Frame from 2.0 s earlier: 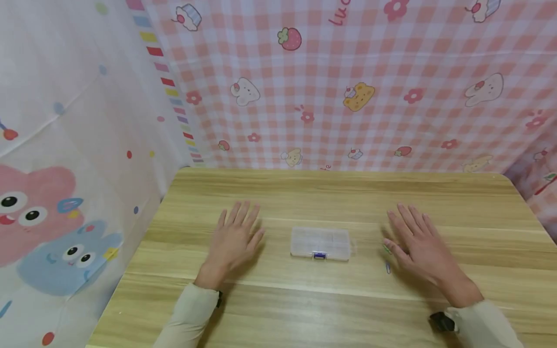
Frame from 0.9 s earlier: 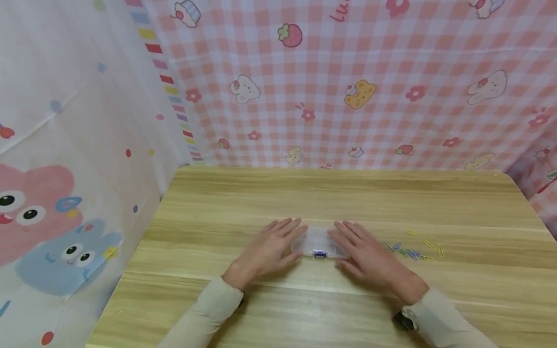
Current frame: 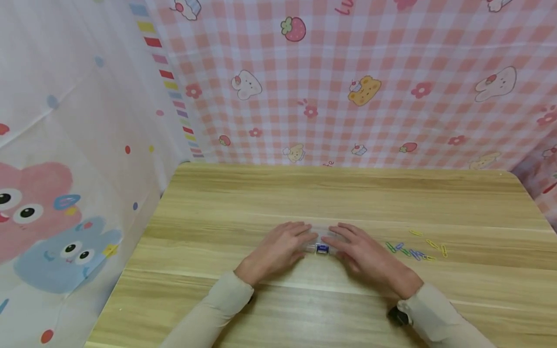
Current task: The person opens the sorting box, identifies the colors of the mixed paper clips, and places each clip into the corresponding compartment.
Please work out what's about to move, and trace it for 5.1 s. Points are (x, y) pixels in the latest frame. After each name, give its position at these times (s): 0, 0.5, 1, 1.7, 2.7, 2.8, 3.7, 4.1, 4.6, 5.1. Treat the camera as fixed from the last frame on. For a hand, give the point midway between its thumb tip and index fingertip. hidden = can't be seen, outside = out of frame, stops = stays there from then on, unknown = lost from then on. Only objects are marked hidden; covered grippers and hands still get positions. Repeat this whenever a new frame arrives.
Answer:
left hand: (308, 241) (309, 235) (310, 234) (311, 234) (309, 239) (309, 240) (312, 238) (312, 227) (309, 214) (309, 208)
right hand: (326, 242) (322, 245) (321, 241) (322, 240) (335, 236) (338, 235) (344, 234) (346, 233) stops

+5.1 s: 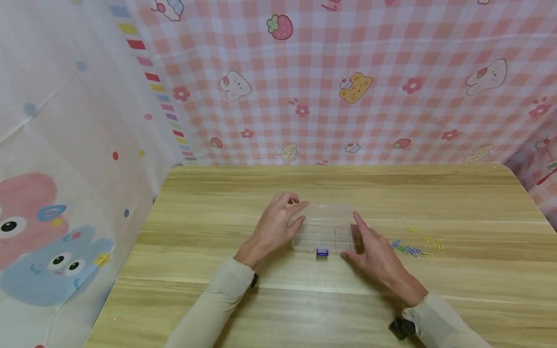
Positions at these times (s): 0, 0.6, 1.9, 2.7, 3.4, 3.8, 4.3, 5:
left hand: (304, 208) (306, 218) (306, 231) (307, 232) unknown
right hand: (345, 229) (344, 230) (343, 232) (366, 229) (410, 227) (425, 231) (430, 239) (430, 240)

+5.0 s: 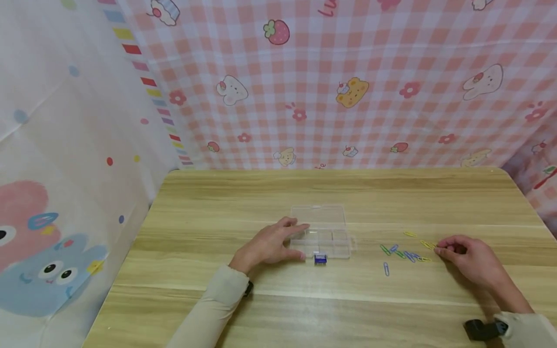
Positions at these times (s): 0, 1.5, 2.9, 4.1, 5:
yellow paper clip: (438, 250) (433, 244) (371, 230) (345, 233) (341, 238)
right hand: (428, 245) (428, 242) (367, 228) (344, 230) (380, 225)

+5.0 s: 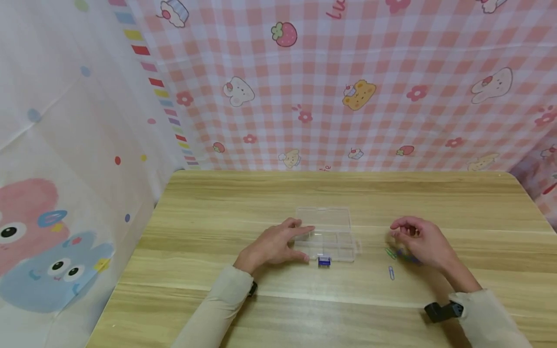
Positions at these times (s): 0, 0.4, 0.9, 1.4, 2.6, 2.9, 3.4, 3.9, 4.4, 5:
yellow paper clip: (414, 238) (414, 238) (414, 238) (414, 238) (410, 236) (403, 234) (387, 231) (375, 230) (362, 230) (350, 234)
right hand: (385, 228) (403, 229) (408, 233) (407, 235) (405, 233) (396, 230) (383, 228) (371, 228) (360, 229) (349, 231)

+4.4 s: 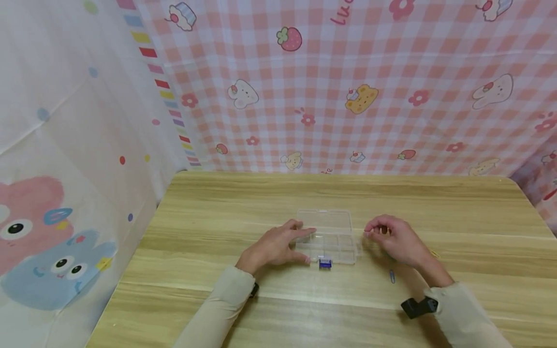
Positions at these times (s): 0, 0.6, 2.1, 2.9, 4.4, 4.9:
yellow paper clip: (364, 232) (351, 236) (346, 241) stops
right hand: (361, 231) (351, 233) (385, 234) (418, 241) (426, 250) (426, 251)

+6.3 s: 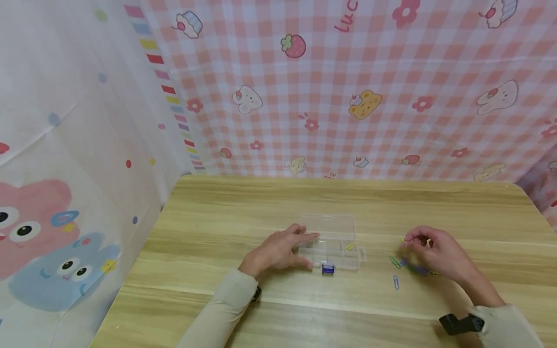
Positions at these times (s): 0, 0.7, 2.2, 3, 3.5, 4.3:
yellow paper clip: (404, 242) (377, 239) (352, 242) (351, 248) stops
right hand: (398, 239) (373, 236) (350, 238) (363, 239) (390, 241) (423, 259)

